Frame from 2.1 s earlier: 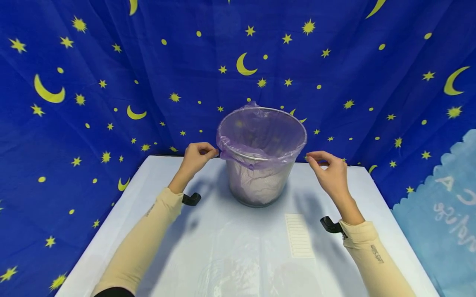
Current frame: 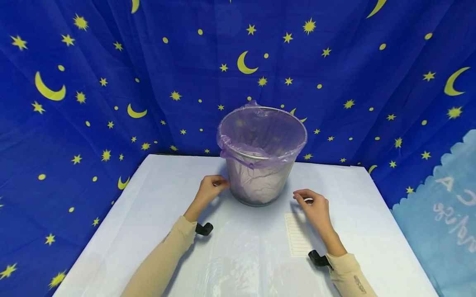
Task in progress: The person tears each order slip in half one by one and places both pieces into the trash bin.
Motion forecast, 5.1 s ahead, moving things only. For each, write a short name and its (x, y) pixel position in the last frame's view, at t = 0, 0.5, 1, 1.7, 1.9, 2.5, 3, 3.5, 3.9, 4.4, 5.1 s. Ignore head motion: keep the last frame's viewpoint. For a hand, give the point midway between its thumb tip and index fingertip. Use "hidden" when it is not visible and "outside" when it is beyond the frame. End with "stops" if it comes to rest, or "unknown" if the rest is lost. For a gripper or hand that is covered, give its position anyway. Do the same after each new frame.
white lined paper order slip: (299, 234) (299, 234) (299, 234) (299, 234) (299, 234) (299, 234) (297, 235) (292, 238) (279, 240) (272, 239) (266, 235)
left hand: (227, 185) (230, 193) (229, 197) (232, 200) (238, 205) (254, 219) (254, 219) (254, 220) (257, 223) (261, 228) (260, 228)
right hand: (294, 194) (294, 200) (295, 204) (290, 209) (289, 211) (287, 214) (287, 217) (283, 220) (272, 220) (269, 218) (270, 214)

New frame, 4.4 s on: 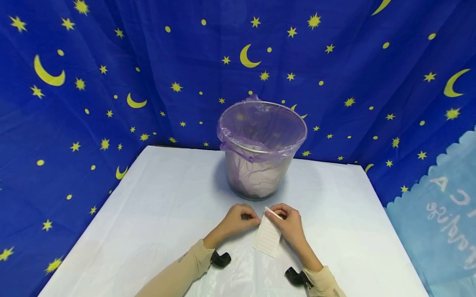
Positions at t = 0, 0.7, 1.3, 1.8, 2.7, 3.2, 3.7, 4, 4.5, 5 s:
white lined paper order slip: (269, 233) (263, 229) (255, 223) (255, 225) (255, 217) (255, 211) (256, 205) (256, 200) (258, 194) (259, 189)
left hand: (258, 222) (257, 222) (252, 212) (253, 213) (254, 204) (253, 197) (254, 191) (255, 186) (256, 180) (256, 175)
right hand: (266, 212) (268, 208) (262, 213) (258, 215) (257, 206) (256, 199) (258, 193) (259, 188) (260, 182) (261, 177)

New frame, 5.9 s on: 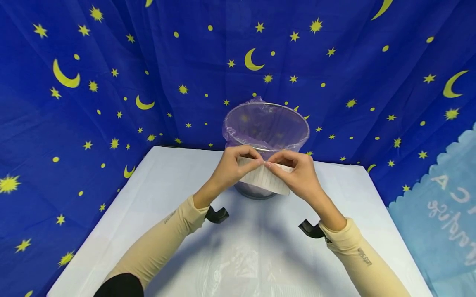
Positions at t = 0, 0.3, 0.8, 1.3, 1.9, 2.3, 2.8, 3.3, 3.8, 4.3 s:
white lined paper order slip: (265, 177) (265, 172) (267, 163) (269, 155) (271, 143) (272, 137) (272, 126) (273, 116) (272, 110) (273, 109)
left hand: (261, 162) (261, 156) (263, 147) (265, 139) (268, 126) (268, 120) (269, 111) (271, 100) (271, 94) (271, 94)
right hand: (266, 164) (266, 158) (269, 149) (272, 141) (273, 128) (274, 122) (274, 112) (276, 101) (277, 95) (277, 94)

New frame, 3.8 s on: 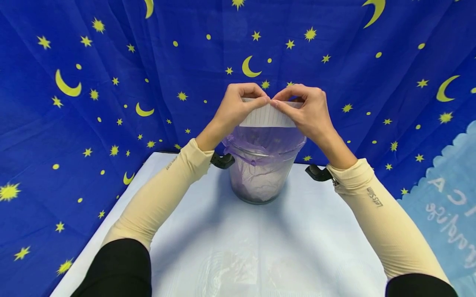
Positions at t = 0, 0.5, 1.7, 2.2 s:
white lined paper order slip: (269, 115) (269, 114) (275, 114) (288, 114)
left hand: (267, 100) (267, 100) (261, 114) (256, 110)
right hand: (273, 100) (272, 100) (279, 96) (281, 93)

